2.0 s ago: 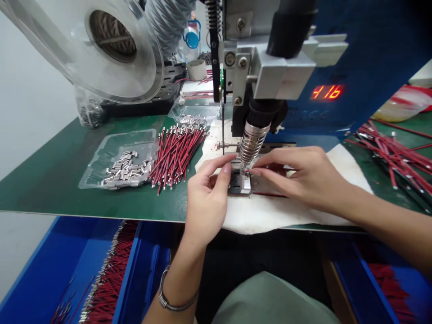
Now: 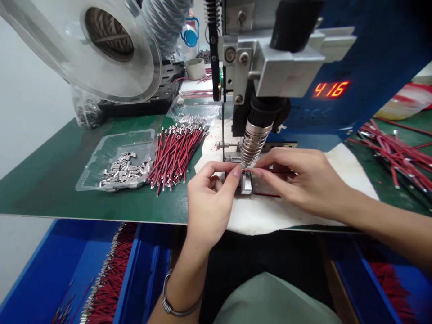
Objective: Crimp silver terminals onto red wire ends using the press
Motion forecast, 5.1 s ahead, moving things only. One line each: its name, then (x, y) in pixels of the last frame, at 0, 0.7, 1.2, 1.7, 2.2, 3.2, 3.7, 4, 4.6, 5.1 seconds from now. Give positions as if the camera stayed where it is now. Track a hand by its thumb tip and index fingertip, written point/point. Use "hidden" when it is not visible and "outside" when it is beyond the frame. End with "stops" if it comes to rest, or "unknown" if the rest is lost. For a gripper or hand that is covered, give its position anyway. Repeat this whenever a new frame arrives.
left hand: (245, 167)/(238, 168) (244, 169)/(239, 170) (241, 169)/(240, 170) (242, 169)/(239, 171) (242, 169)/(239, 170) (241, 169)/(237, 169) (241, 171)/(237, 174) (243, 170)/(238, 174) (228, 162)/(227, 184) (228, 161)/(228, 185)

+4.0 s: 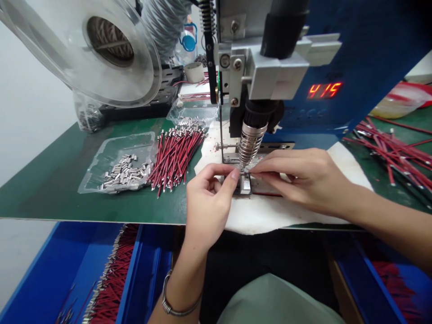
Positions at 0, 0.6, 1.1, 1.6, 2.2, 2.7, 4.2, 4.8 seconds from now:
small silver terminal: (243, 173) (244, 173) (244, 174) (244, 174) (244, 174) (255, 173) hidden hidden
left hand: (241, 170)/(237, 174) (227, 162)/(227, 184) (226, 162)/(227, 185) (227, 163)/(227, 185) (227, 162)/(227, 185) (215, 172)/(229, 189) (139, 150)/(132, 152) (143, 159)/(139, 158)
right hand: (261, 176)/(251, 176) (261, 175)/(250, 175) (261, 174)/(250, 176) (260, 174)/(250, 175) (261, 174)/(251, 176) (265, 177)/(265, 180) (268, 198)/(269, 195) (270, 196)/(274, 197)

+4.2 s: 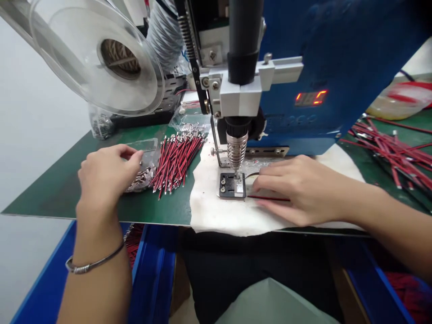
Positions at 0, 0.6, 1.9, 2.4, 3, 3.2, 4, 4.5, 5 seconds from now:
red wire: (273, 199) (273, 199) (273, 199) (273, 199) (273, 199) (273, 199) (270, 209) (272, 205) (261, 179)
small silver terminal: hidden hidden (210, 151) (227, 163) (229, 168) (230, 169) (234, 173) stops
left hand: (143, 156)/(137, 157) (147, 164)/(144, 162) (210, 150)/(205, 152) (227, 167)/(228, 162) (231, 167)/(229, 168) (233, 168)/(232, 169) (234, 170)/(233, 172) stops
right hand: (260, 202)/(263, 199) (264, 199)/(268, 200) (269, 202)/(266, 203) (269, 202)/(267, 205) (265, 211)/(261, 207) (270, 211)/(264, 210) (270, 210)/(271, 206) (273, 203)/(271, 210) (250, 187)/(251, 189)

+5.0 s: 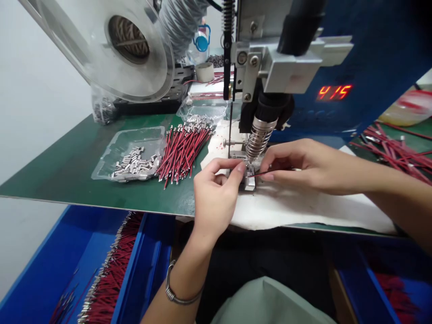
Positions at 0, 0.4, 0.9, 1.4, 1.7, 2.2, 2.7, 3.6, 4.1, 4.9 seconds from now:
right hand: (265, 179)/(263, 181) (261, 171)/(261, 175) (260, 171)/(259, 178) (259, 170)/(260, 177) (258, 170)/(259, 177) stops

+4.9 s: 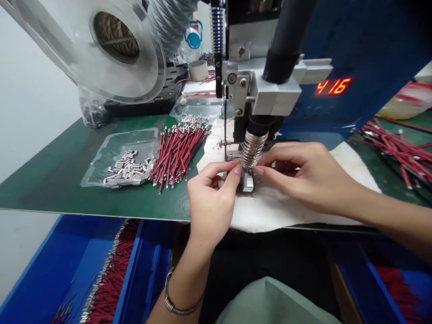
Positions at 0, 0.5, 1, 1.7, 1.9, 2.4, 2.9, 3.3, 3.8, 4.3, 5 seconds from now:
red wire: (282, 168) (280, 169) (281, 169) (282, 169) (281, 169) (281, 168) (281, 169) (281, 169) (281, 169) (291, 172) (296, 187)
small silver terminal: (245, 168) (245, 168) (245, 169) (246, 170) (246, 170) (247, 170) (246, 170) (246, 171) (246, 170) (258, 174) (267, 184)
left hand: (244, 164)/(241, 164) (244, 163)/(241, 166) (245, 164)/(240, 170) (226, 154)/(224, 166) (225, 154)/(228, 175) (224, 154)/(230, 179) (225, 154)/(230, 181) (227, 156)/(231, 182) (228, 156)/(231, 181) (223, 155)/(229, 182) (226, 158)/(230, 184)
right hand: (257, 169)/(255, 176) (255, 172)/(252, 173) (261, 171)/(252, 175) (263, 172)/(251, 178) (263, 172)/(254, 176) (264, 171)/(254, 173) (263, 171)/(253, 174) (262, 171)/(253, 174) (262, 171)/(253, 177) (278, 174)/(270, 180) (285, 188)/(278, 185)

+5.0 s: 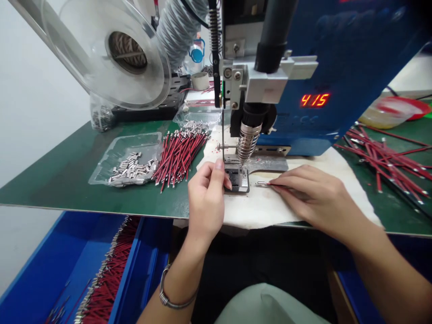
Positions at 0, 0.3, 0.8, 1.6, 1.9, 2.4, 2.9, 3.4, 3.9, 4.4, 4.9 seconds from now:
red wire: (287, 187) (291, 188) (293, 191) (289, 192) (292, 189) (292, 214) (285, 236) (269, 230) (170, 173) hidden hidden
small silver terminal: (261, 184) (263, 185) (261, 189) (261, 190) (264, 183) (274, 179) (268, 178) (266, 179) hidden hidden hidden
left hand: (223, 159)/(227, 183) (224, 160)/(227, 183) (215, 170)/(219, 194) (216, 180)/(215, 196) (226, 189)/(226, 207) (291, 211)/(299, 205) (281, 223)/(289, 231) (276, 227)/(276, 234) (181, 171)/(174, 183) (179, 146)/(168, 157) (154, 155)/(149, 152)
right hand: (277, 188)/(270, 185) (281, 187)/(274, 187) (276, 192)/(274, 184) (278, 193)/(279, 193) (284, 188)/(285, 190) (284, 193)/(282, 195) (269, 202)/(265, 205) (266, 202)/(261, 206) (266, 198)/(264, 214) (262, 201)/(262, 215) (260, 203)/(261, 216)

